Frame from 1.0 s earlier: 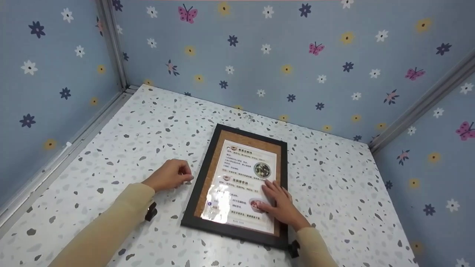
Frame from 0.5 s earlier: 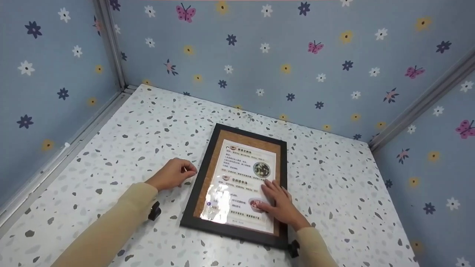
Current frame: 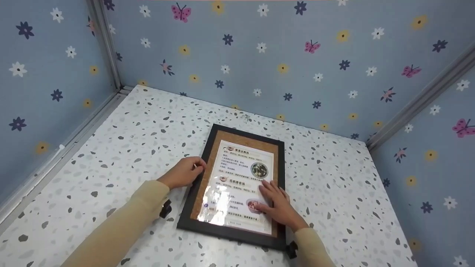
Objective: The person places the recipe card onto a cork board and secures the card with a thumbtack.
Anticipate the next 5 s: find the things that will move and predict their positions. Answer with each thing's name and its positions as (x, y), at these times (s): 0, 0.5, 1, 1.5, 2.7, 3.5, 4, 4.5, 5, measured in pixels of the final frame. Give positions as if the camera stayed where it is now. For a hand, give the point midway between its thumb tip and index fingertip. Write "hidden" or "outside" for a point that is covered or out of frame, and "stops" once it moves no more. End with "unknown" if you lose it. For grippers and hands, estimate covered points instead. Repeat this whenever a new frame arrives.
small thumbtack: (205, 168) (219, 166) (240, 166) (253, 164) hidden hidden hidden hidden hidden
left hand: (199, 165) (213, 163) (235, 163) (248, 161) unknown

